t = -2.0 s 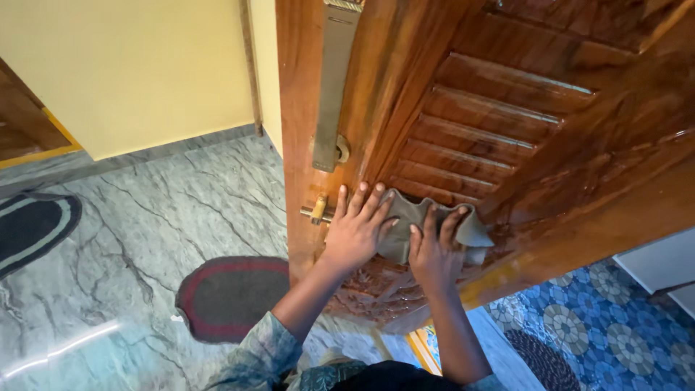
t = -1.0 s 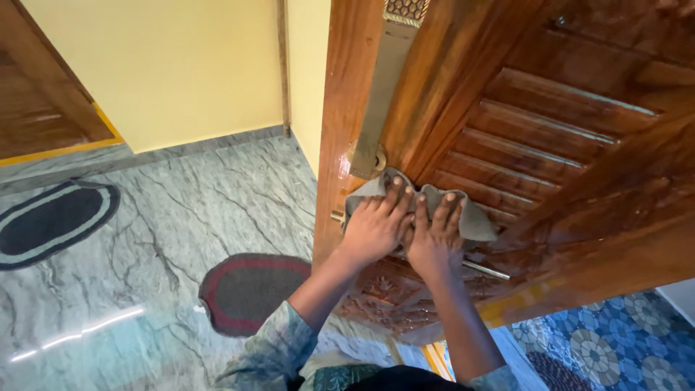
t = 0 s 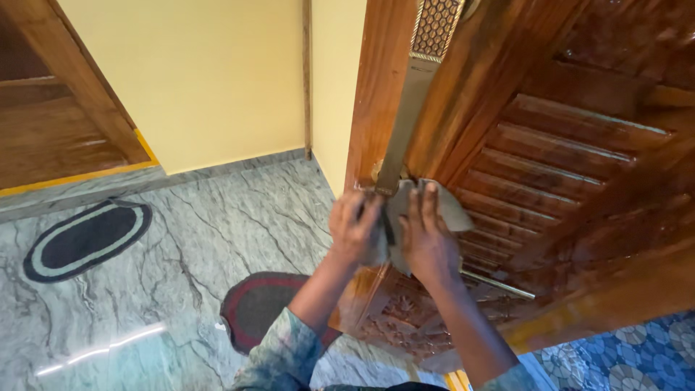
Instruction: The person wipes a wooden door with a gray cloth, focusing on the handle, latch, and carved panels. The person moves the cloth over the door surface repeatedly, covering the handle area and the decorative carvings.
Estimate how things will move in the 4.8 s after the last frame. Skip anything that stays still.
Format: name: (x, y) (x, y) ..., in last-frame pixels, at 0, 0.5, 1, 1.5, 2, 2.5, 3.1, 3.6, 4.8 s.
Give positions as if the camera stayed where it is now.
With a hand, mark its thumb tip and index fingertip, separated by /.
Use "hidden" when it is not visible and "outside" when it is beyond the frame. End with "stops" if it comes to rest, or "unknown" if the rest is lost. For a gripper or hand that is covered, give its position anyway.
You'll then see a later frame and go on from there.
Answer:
gray cloth: (404, 219) (384, 243) (391, 239) (423, 246) (408, 241) (448, 252) (513, 275) (518, 271) (513, 292)
left hand: (374, 210)/(381, 195) (353, 254)/(361, 229) (366, 236)/(365, 220) (406, 242)/(417, 228) (392, 248)/(399, 232) (428, 261)/(435, 240) (489, 291)/(506, 269) (489, 284)/(505, 262) (502, 295)/(512, 280)
right hand: (404, 219)/(416, 191) (390, 244)/(378, 223) (402, 270)/(392, 247) (447, 255)/(444, 247) (414, 259)/(415, 244) (465, 276)/(465, 257) (537, 294)/(537, 279) (550, 286)/(558, 278) (515, 306)/(519, 303)

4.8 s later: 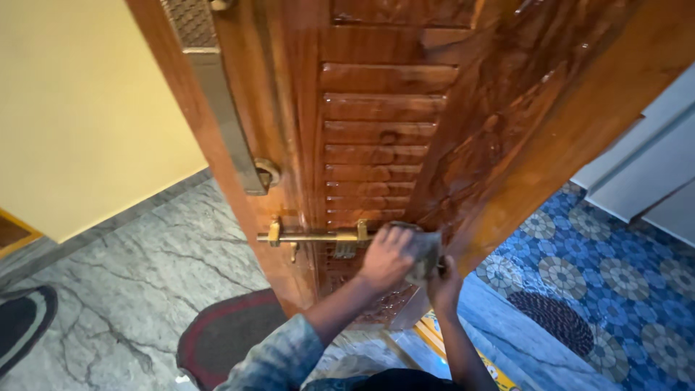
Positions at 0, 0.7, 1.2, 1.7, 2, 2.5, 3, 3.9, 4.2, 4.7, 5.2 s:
gray cloth: (421, 252) (389, 257) (443, 258) (396, 321) (363, 254) (299, 264) (318, 252) (273, 261) (265, 255) (278, 278) (301, 231)
left hand: (407, 260)/(412, 243) (380, 260)/(386, 234) (436, 258)/(449, 233) (380, 329)/(377, 294) (310, 285)/(305, 279) (263, 287)/(263, 267) (301, 271)/(290, 258) (251, 244)/(252, 237) (249, 252)/(246, 241) (271, 294)/(268, 286) (292, 250)/(290, 232)
right hand: (431, 263)/(433, 259) (389, 280)/(389, 262) (440, 281)/(443, 270) (411, 310)/(401, 294) (385, 251)/(389, 236) (285, 259)/(280, 239) (313, 266)/(302, 248) (286, 267)/(277, 244) (287, 274)/(272, 254) (300, 275)/(293, 265) (311, 252)/(314, 233)

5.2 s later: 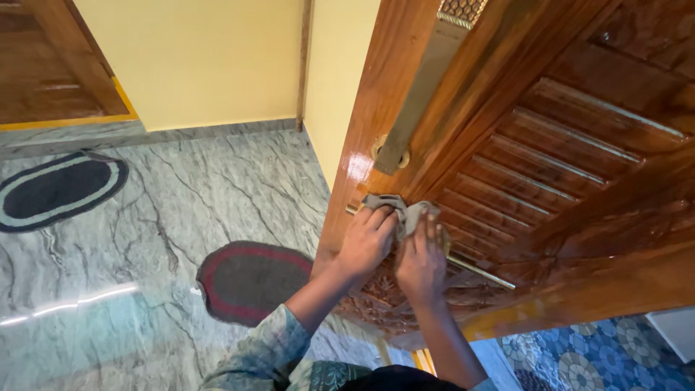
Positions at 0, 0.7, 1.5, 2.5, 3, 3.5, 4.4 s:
gray cloth: (404, 215) (395, 214) (450, 240) (549, 235) (503, 201) (454, 230) (613, 159)
left hand: (391, 230)/(398, 213) (388, 223)/(387, 210) (436, 247)/(443, 234) (506, 220)/(507, 200) (482, 213)/(502, 188) (432, 237)/(449, 207) (522, 164)/(545, 132)
right hand: (402, 239)/(412, 221) (407, 255)/(404, 235) (461, 263)/(466, 251) (634, 256)/(625, 234) (494, 208)/(525, 189) (473, 249)/(482, 240) (564, 140)/(613, 116)

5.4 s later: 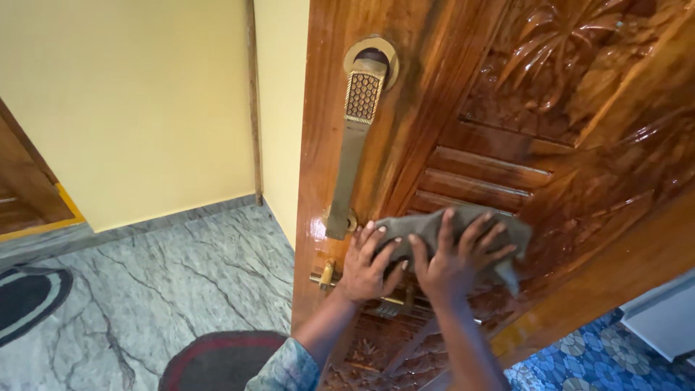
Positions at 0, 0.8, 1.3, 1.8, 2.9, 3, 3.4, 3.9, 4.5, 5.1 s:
gray cloth: (445, 237) (405, 189) (456, 246) (498, 187) (456, 245) (471, 229) (564, 186) (521, 242) (519, 253) (666, 174)
left hand: (403, 262)/(397, 241) (402, 285)/(391, 260) (409, 270)/(405, 239) (415, 268)/(408, 244) (455, 261)/(444, 223) (478, 241)/(475, 202) (576, 206)/(600, 164) (510, 256)/(539, 234) (478, 279)/(505, 246) (593, 231)/(617, 185)
right hand: (413, 238)/(452, 210) (359, 204)/(370, 171) (407, 250)/(434, 223) (460, 155)/(533, 116) (458, 271)/(493, 256) (477, 267)/(520, 254) (569, 228)/(588, 204) (512, 267)/(530, 246) (504, 261)/(530, 239) (625, 181)/(677, 143)

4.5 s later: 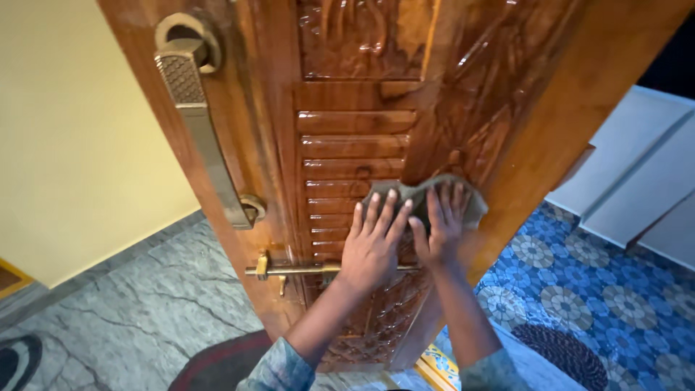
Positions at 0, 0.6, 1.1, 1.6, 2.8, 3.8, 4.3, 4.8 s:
gray cloth: (424, 204) (507, 98) (489, 172) (478, 164) (395, 210) (333, 133) (332, 195) (332, 160)
left hand: (393, 239)/(407, 201) (465, 167)/(469, 120) (464, 186)/(458, 160) (439, 178)/(444, 159) (382, 234)/(359, 209) (331, 163)/(277, 119) (332, 213)/(282, 192) (340, 221)/(273, 183)
right hand: (415, 215)/(431, 188) (480, 114)/(511, 66) (481, 195)/(517, 169) (445, 179)/(488, 148) (385, 224)/(389, 194) (311, 128)/(319, 96) (302, 201)/(304, 174) (303, 169)/(309, 129)

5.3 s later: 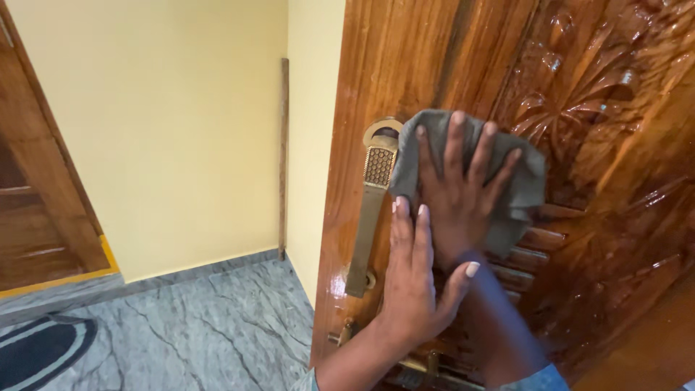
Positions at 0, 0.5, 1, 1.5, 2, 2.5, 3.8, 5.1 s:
gray cloth: (467, 179) (460, 198) (434, 289) (497, 233) (530, 221) (497, 278) (620, 254) (615, 325)
left hand: (473, 267)/(420, 209) (451, 267)/(400, 218) (452, 303)/(425, 262) (490, 237)/(489, 198) (534, 222)/(527, 185) (487, 296)/(493, 264) (601, 276)/(636, 243) (597, 350)/(637, 331)
right hand: (411, 172)/(423, 126) (401, 203)/(417, 156) (404, 296)/(402, 257) (495, 240)/(495, 202) (531, 223)/(544, 190) (487, 297)/(513, 268) (602, 274)/(649, 240) (626, 340)/(660, 319)

